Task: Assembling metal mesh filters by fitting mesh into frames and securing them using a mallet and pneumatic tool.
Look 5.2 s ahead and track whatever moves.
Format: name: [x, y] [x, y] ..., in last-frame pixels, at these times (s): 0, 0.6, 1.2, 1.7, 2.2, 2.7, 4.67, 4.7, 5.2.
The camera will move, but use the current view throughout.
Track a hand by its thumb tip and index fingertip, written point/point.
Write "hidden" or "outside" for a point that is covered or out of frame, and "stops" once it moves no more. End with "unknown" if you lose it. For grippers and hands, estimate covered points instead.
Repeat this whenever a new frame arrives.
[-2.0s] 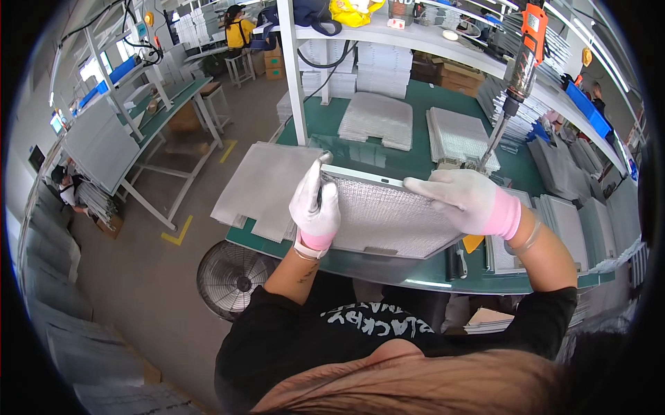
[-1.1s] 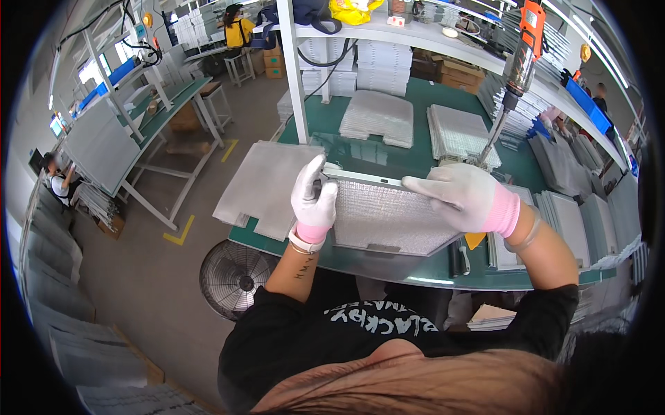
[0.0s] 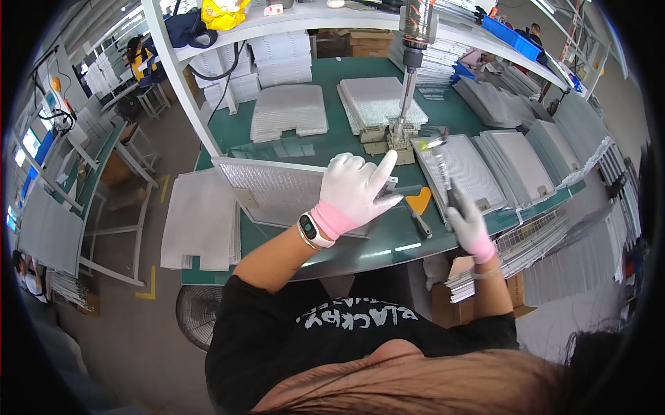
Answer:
framed metal mesh filter: [296, 195] [291, 193] [292, 192] [289, 198] [293, 189] [292, 188] [465, 176] stops
black-handled mallet: [446, 176] [496, 165] [424, 206] [394, 228] [394, 228] [394, 228] [394, 228] [394, 228] [404, 204]
orange and grey power riveting tool: [418, 31] [418, 31] [418, 31] [418, 31] [429, 54] [474, 63] [419, 25] stops
left hand: [393, 199]/[396, 155] [385, 196]/[383, 148] [388, 195]/[384, 152] [390, 190]/[373, 197] [391, 178]/[375, 186] [392, 180]/[379, 182] [199, 240]/[176, 228] [190, 238]/[169, 226] [223, 262]/[197, 245]
right hand: [452, 210]/[455, 179] [491, 211]/[501, 172] [439, 237]/[433, 207] [423, 44]/[453, 9] outside [506, 26]/[489, 4] [480, 210]/[496, 201] [473, 209]/[489, 198] [408, 223]/[403, 211]

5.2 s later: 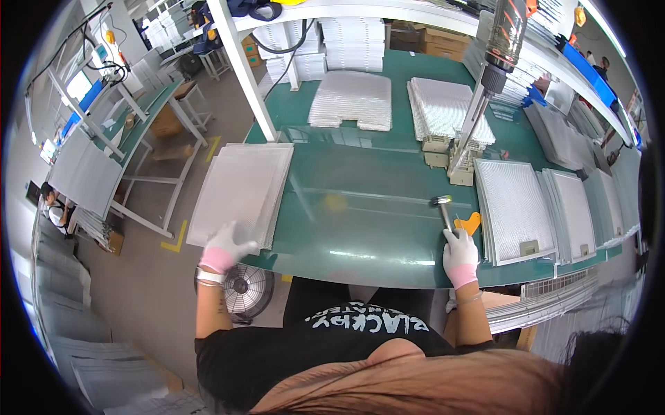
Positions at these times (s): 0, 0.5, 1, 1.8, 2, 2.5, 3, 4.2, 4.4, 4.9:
notched metal mesh sheet: [239, 195] [332, 191] [346, 194] [348, 193] [348, 193] [348, 193] [348, 193] [348, 193] [348, 193] hidden
notched metal mesh sheet: [352, 99] [352, 99] [352, 99] [349, 99] [348, 99] [351, 99] [347, 98] [356, 202] [357, 200] [351, 208]
left hand: [252, 243]/[231, 220] [354, 259]/[340, 227] [326, 113]/[307, 99] [306, 93]/[303, 88] [309, 96]/[306, 92] [317, 95]/[310, 98] [327, 104]/[313, 81] [307, 236]/[296, 216] [320, 245]/[301, 226] [323, 244]/[301, 223]
right hand: [448, 247]/[445, 233] [385, 222]/[392, 197] stops

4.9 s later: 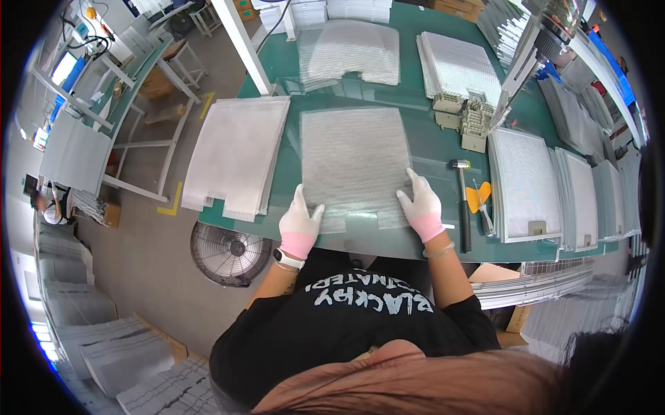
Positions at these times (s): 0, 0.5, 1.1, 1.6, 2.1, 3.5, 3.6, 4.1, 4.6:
corrugated notched metal mesh sheet: [461, 68] [461, 68] [461, 64] [476, 63] [450, 54] [362, 164] [362, 163] [366, 171] [363, 183]
grey-green plastic latch: hidden hidden hidden hidden hidden hidden hidden [446, 118] [428, 122]
left hand: [322, 206]/[299, 183] [320, 204]/[300, 175] [323, 204]/[314, 176] [325, 201]/[318, 174] [325, 200]/[321, 173] [334, 199]/[315, 168] [334, 199]/[315, 167] [333, 212]/[335, 183] [336, 280]/[340, 280]
right hand: [400, 193]/[411, 168] [402, 192]/[409, 173] [444, 77]/[462, 78] [455, 73]/[472, 73] [473, 95]/[503, 85] [405, 202]/[417, 183] [405, 203]/[416, 184] [436, 122]/[444, 119] [424, 129]/[437, 114]

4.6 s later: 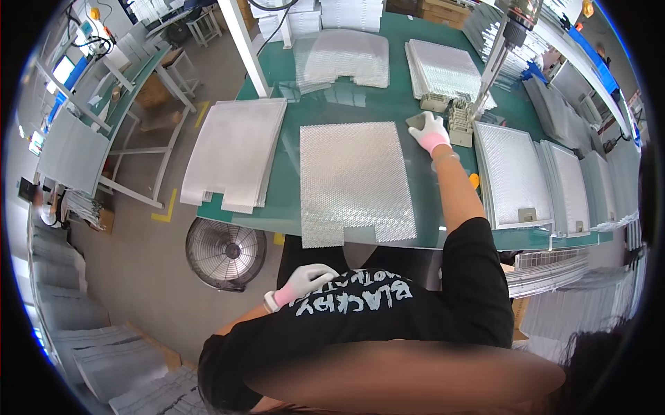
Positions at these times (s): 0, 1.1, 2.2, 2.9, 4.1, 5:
corrugated notched metal mesh sheet: [355, 178] [354, 188] [362, 184] [361, 208] [360, 167] [353, 179]
grey-green plastic latch: [417, 122] [358, 254] [379, 252] [387, 256] [356, 209] [331, 225]
bendable aluminium frame strip: hidden hidden hidden hidden [334, 249] [404, 251]
left hand: [331, 273]/[336, 274] [338, 248]/[346, 250] [376, 233]/[386, 200] [378, 244]/[387, 223] [196, 216]/[228, 216] [363, 242]/[376, 239]
right hand: [413, 129]/[425, 115] [362, 254]/[360, 258] [390, 249]/[377, 250] [386, 247]/[379, 249] [478, 258]/[462, 249] [398, 222]/[394, 218]

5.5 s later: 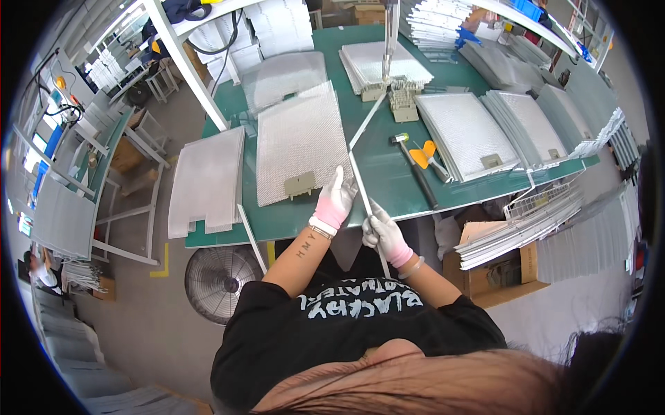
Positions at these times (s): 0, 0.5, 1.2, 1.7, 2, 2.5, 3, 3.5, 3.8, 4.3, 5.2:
corrugated notched metal mesh sheet: [301, 144] [304, 140] [305, 148] [317, 155] [320, 141] [283, 136] [279, 18] [309, 119] [309, 118] [314, 151] [329, 246]
grey-green plastic latch: [299, 185] [304, 178] [314, 188] [325, 189] [335, 186] [300, 212] [297, 127] [319, 180] [314, 179] [317, 196] [312, 197]
bendable aluminium frame strip: [370, 213] [373, 214] [390, 216] [392, 221] [399, 217] [384, 228] [383, 162] [391, 127] [382, 150] [385, 143] [400, 203]
left hand: [340, 171]/[347, 164] [343, 160]/[350, 158] [354, 170]/[360, 168] [263, 187]/[268, 179] [281, 198]/[268, 165] [222, 226]/[219, 215] [222, 139]/[214, 125] [269, 188]/[265, 173] [236, 141]/[234, 127] [255, 173]/[253, 159] [277, 227]/[287, 218]
right hand: [372, 216]/[366, 198] [374, 223]/[372, 203] [375, 187]/[372, 172] [370, 170]/[370, 169] [384, 172]/[383, 170] [368, 192]/[363, 171] [374, 95]/[374, 98] [369, 164]/[367, 151] [379, 108]/[374, 95] [378, 133]/[373, 121] [430, 245]/[419, 230]

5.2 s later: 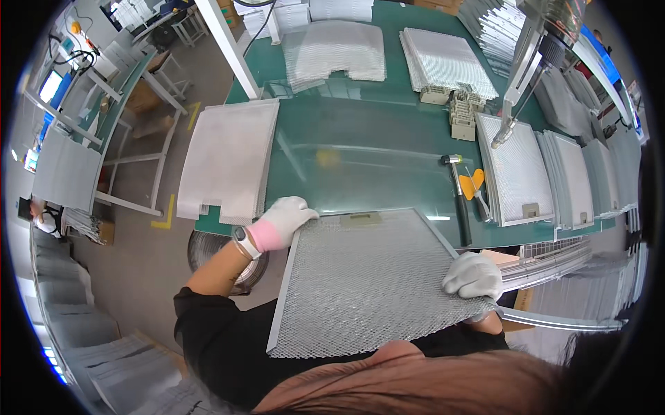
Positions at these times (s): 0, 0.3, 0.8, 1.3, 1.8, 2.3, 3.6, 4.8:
corrugated notched metal mesh sheet: [369, 280] [369, 280] [367, 250] [378, 191] [365, 282] [364, 280] [367, 218] [367, 182]
bendable aluminium frame strip: [449, 250] [451, 250] [450, 220] [474, 188] [445, 247] [446, 246] [506, 202] [503, 156]
left hand: [304, 225]/[318, 217] [358, 229]/[376, 211] [321, 194]/[345, 204] [279, 195]/[275, 181] [314, 256]/[333, 232] [308, 227]/[316, 210] [292, 228]/[293, 225] [290, 211]/[291, 172]
right hand: [472, 320]/[464, 296] [470, 313]/[464, 292] [481, 242]/[472, 237] [472, 169]/[464, 159] [458, 301]/[453, 284] [472, 301]/[453, 282] [482, 199]/[466, 195] [477, 154]/[468, 146]

